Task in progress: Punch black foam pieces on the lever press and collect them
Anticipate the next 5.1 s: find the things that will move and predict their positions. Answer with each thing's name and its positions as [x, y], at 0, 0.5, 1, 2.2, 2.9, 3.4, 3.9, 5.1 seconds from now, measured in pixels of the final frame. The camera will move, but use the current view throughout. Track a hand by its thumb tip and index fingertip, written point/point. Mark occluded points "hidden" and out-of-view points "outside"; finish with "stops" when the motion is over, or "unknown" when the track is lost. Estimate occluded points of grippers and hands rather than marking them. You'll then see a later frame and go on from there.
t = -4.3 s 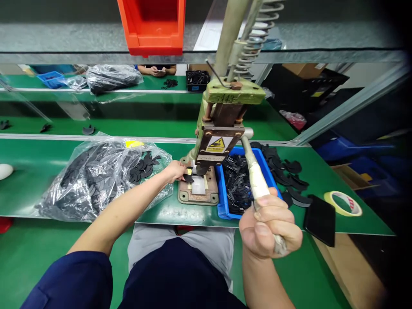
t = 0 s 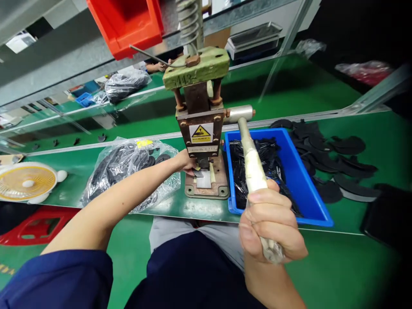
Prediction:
press lever with taped handle: [255, 173] [253, 170] [356, 93] [270, 108] stops
black curved foam piece: [198, 173] [197, 172] [191, 171] [190, 211] [169, 162] [126, 136] [121, 136] [121, 136]
black curved foam piece: hidden [194, 170] [188, 172] [184, 213] [164, 163] [122, 136] hidden hidden
smartphone: [388, 216] [388, 216] [388, 216] [388, 216] hidden hidden hidden [402, 198]
right hand: [238, 219]/[251, 228] [240, 220]/[252, 235] [238, 157]/[291, 110] [181, 217]/[182, 218] [185, 214]/[185, 213] unknown

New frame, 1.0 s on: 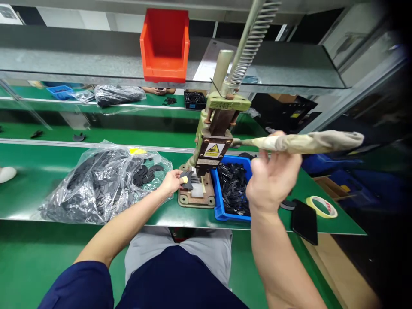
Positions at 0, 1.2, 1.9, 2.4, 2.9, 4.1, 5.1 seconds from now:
press lever with taped handle: [299, 142] [263, 141] stops
black curved foam piece: [187, 180] [195, 211] [167, 170] [116, 137] [110, 136] stops
black curved foam piece: [187, 180] [194, 211] [166, 170] [115, 137] hidden hidden hidden
smartphone: [305, 221] [305, 221] hidden hidden hidden [307, 209] [304, 218]
left hand: [191, 180]/[186, 176] [185, 207]/[185, 207] [158, 173]/[159, 171] [119, 131]/[117, 133] [133, 139]/[132, 136] [156, 159]/[153, 160] [152, 156]/[150, 152]
right hand: [256, 162]/[282, 143] [193, 214]/[186, 219] [181, 219]/[180, 219] unknown

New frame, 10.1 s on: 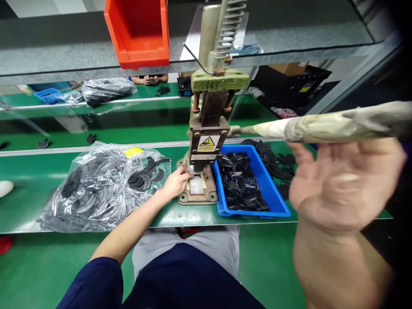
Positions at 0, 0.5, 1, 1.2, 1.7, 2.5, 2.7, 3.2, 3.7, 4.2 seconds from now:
press lever with taped handle: [319, 128] [241, 175] [246, 176] [247, 176] [248, 177] [249, 174] [248, 173] [252, 176] [256, 177] [249, 177]
black curved foam piece: hidden hidden [157, 177] [156, 175] [160, 176] [184, 179] stops
left hand: [184, 178]/[193, 176] [184, 181]/[193, 178] [157, 179]/[156, 176] [158, 179]/[159, 176] [158, 179]/[157, 178] [191, 176]/[184, 173] stops
right hand: [314, 176]/[333, 139] [256, 217]/[261, 227] [251, 216]/[257, 224] [249, 216]/[256, 225] [248, 214]/[254, 224] [249, 213]/[255, 223] [251, 214]/[255, 223] [252, 215]/[257, 223] [251, 217]/[257, 225] [247, 217]/[258, 226]

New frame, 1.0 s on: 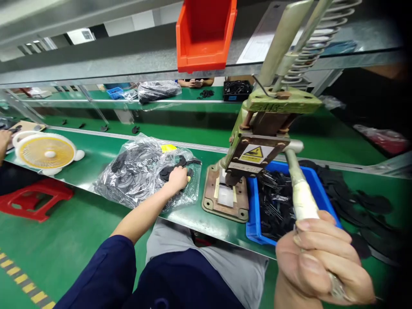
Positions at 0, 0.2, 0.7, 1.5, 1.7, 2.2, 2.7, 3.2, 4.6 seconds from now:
black curved foam piece: [185, 174] [185, 172] [188, 174] [213, 183] [215, 184] [215, 183] [215, 183] [215, 182] [217, 185]
left hand: [186, 177]/[185, 174] [187, 177]/[188, 174] [186, 177]/[186, 176] [223, 183]/[215, 178] [223, 183]/[216, 179] [219, 183]/[215, 180] unknown
right hand: [303, 250]/[308, 265] [300, 250]/[306, 265] [298, 247]/[303, 262] [300, 246]/[305, 262] [302, 248]/[306, 262] [304, 249]/[309, 262] [302, 252]/[309, 265] [296, 250]/[309, 267] [295, 247]/[306, 264]

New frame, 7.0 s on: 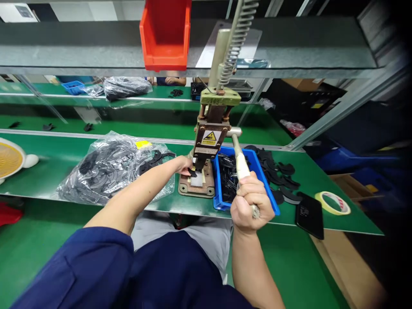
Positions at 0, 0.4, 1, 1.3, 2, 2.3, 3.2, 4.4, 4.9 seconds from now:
press lever with taped handle: [243, 168] [244, 166] [290, 129] stops
black curved foam piece: [192, 173] [192, 172] [186, 177] [187, 183] [187, 215] [188, 217] [187, 206] hidden hidden
black curved foam piece: [192, 172] [192, 171] [185, 177] [185, 182] [186, 214] [187, 217] [186, 205] hidden hidden
left hand: [198, 168]/[195, 165] [190, 170]/[185, 168] [189, 177]/[182, 176] [187, 185]/[182, 183] [180, 205]/[183, 212] [182, 207]/[186, 212] [174, 202]/[181, 205] unknown
right hand: [237, 196]/[243, 206] [239, 195]/[245, 206] [213, 183]/[210, 182] [198, 183]/[195, 187] [183, 214]/[186, 225] [185, 214]/[179, 221] [191, 204]/[186, 200] unknown

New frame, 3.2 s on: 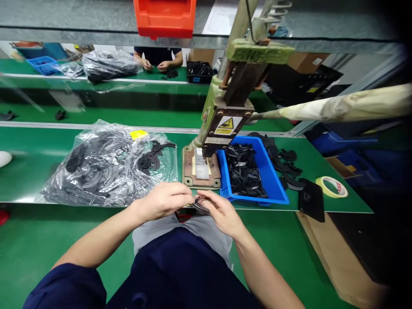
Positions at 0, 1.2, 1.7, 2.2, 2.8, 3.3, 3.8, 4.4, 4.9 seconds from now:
black curved foam piece: [198, 204] hidden hidden [110, 115] stops
black curved foam piece: [198, 204] hidden hidden [110, 115] stops
small black clip: hidden hidden hidden hidden [242, 172] [216, 201] [209, 204] [207, 198] [200, 170]

